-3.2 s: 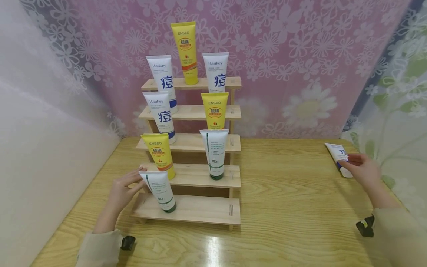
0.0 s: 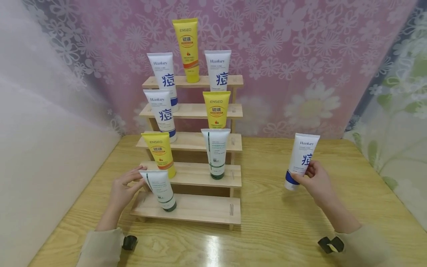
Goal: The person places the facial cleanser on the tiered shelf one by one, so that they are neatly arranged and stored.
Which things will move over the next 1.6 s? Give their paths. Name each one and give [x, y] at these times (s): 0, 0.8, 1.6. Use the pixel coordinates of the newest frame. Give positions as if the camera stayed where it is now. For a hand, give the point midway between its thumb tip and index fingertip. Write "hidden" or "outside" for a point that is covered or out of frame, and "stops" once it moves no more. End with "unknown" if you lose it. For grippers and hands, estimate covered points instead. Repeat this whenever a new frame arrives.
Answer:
white and blue Hankey cleanser tube: [301, 160] [237, 183] [218, 195]
right hand: [300, 166] [237, 189] [219, 199]

